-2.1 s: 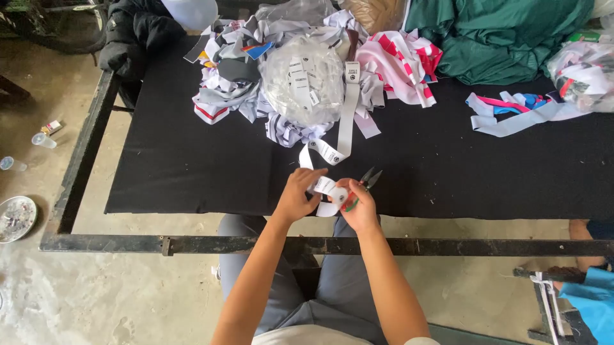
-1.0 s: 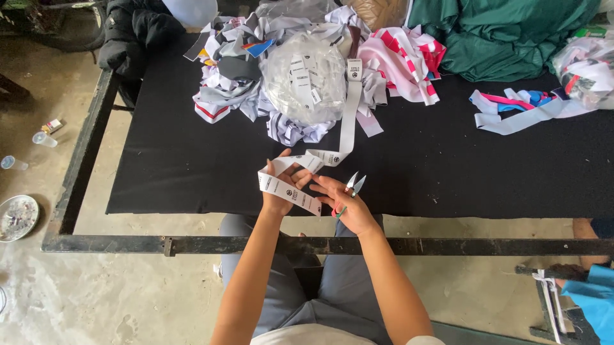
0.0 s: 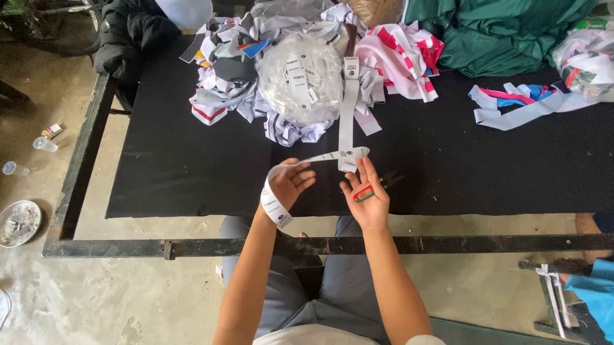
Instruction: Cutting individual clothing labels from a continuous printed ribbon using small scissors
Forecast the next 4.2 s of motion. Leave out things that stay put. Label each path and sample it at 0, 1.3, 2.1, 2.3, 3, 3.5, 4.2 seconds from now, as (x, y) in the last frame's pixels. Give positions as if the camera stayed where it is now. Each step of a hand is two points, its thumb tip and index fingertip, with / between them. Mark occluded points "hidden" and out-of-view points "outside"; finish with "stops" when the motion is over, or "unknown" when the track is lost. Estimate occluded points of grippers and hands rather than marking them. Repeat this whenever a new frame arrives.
small thread scissors: (378, 188) (351, 194) (389, 191) (391, 192) (351, 191) (370, 186) (374, 189)
white printed label ribbon: (321, 158) (288, 155) (264, 166) (264, 165) (285, 163) (295, 162) (292, 160)
left hand: (286, 169)/(294, 159) (265, 169)/(271, 148) (228, 177)/(213, 165) (232, 173)/(215, 163) (324, 190)/(323, 163) (261, 166)/(275, 151) (276, 168)/(249, 157)
right hand: (374, 176)/(366, 157) (336, 187)/(321, 189) (386, 177)/(378, 180) (389, 177)/(381, 176) (340, 185)/(325, 181) (349, 182)/(348, 193) (362, 178)/(353, 185)

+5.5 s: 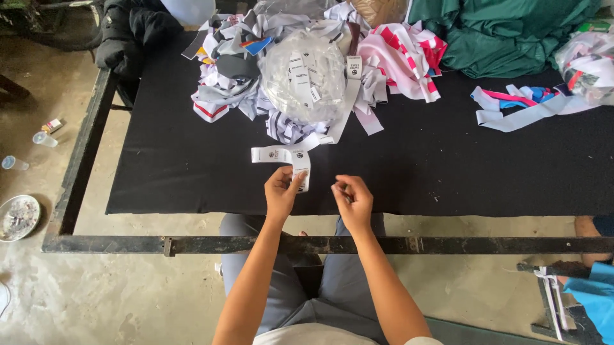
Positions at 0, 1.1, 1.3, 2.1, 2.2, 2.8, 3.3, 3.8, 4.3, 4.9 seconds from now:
small thread scissors: (345, 189) (347, 197) (347, 198) (331, 166) (331, 168) (333, 175) (331, 178) (336, 176) stops
white printed label ribbon: (293, 157) (303, 173) (303, 173) (297, 167) (296, 165) (300, 166) (302, 166) (303, 167) stops
left hand: (304, 175)/(300, 172) (326, 198)/(329, 186) (325, 199)/(329, 184) (307, 180)/(302, 162) (307, 180)/(302, 163) (311, 184)/(307, 165) (311, 184)/(308, 164) (315, 187)/(312, 163) (319, 190)/(318, 167) (321, 191)/(320, 167)
right hand: (333, 186)/(336, 179) (338, 189)/(339, 170) (337, 188)/(339, 170) (339, 167)/(331, 159) (340, 169)/(331, 166) (333, 176)/(332, 173) (333, 173)/(335, 176) (332, 171)/(337, 180) (327, 173)/(333, 183) (325, 174)/(332, 185)

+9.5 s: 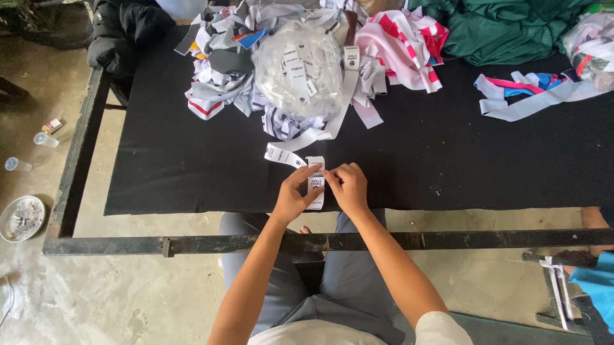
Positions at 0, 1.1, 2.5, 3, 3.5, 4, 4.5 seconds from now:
small thread scissors: (335, 176) (332, 174) (339, 181) (344, 171) (353, 164) (365, 164) (372, 164)
white printed label ribbon: (305, 161) (300, 159) (294, 155) (289, 156) stops
single white clothing label: hidden hidden (318, 172) (317, 167) (322, 166) (330, 157) (350, 152)
left hand: (322, 188)/(321, 163) (322, 188)/(319, 163) (312, 185)/(307, 162) (308, 182)/(302, 159) (312, 182)/(305, 158) (310, 181)/(305, 156) (312, 180)/(310, 157)
right hand: (322, 171)/(331, 180) (323, 169)/(333, 179) (326, 185)/(334, 190) (328, 174)/(331, 173) (335, 170)/(337, 165) (347, 163)/(348, 158) (355, 163)/(357, 155)

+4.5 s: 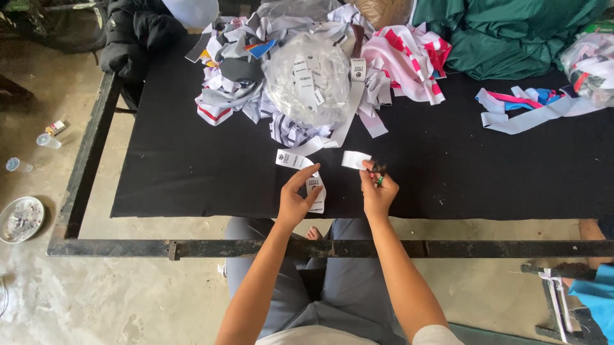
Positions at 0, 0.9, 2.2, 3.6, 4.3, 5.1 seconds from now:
small thread scissors: (378, 172) (375, 172) (322, 69) (372, 175) (411, 183) (392, 178)
white printed label ribbon: (297, 161) (299, 162) (296, 159) (306, 168) (300, 190) (306, 170)
single white clothing label: (357, 160) (351, 161) hidden (313, 100) stops
left hand: (320, 187)/(318, 164) (326, 192)/(325, 170) (325, 189)/(327, 170) (327, 192)/(321, 170) (241, 175)/(257, 172) (286, 173)/(270, 155)
right hand: (361, 171)/(364, 163) (363, 173)/(361, 165) (322, 75)/(328, 68) (346, 176)/(350, 174) (393, 172)/(399, 173) (376, 173)/(380, 173)

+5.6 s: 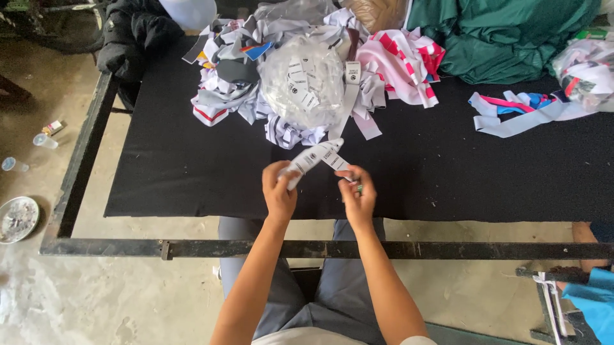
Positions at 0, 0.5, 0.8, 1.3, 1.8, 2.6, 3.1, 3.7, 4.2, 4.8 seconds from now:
small thread scissors: (357, 186) (361, 178) (383, 184) (389, 181) (377, 178) (367, 191) (360, 191) (353, 184) (353, 192) (375, 185)
white printed label ribbon: (314, 156) (334, 170) (350, 171) (358, 176) (345, 175) (357, 164) (348, 164) (333, 167) (346, 158) (344, 166)
left hand: (290, 171)/(299, 175) (332, 205)/(340, 198) (332, 207)/(336, 187) (318, 185)/(322, 184) (316, 179)/(318, 177) (349, 151)/(335, 147) (349, 137)/(336, 122) (334, 154)/(314, 149) (350, 160)/(335, 133) (336, 182)/(335, 156)
right hand: (342, 182)/(348, 168) (346, 180)/(344, 163) (378, 172)/(375, 167) (384, 173)/(387, 169) (372, 173)/(365, 159) (355, 175)/(368, 167) (348, 178)/(352, 169) (337, 183)/(337, 179) (338, 185)/(336, 179) (359, 180)/(353, 166)

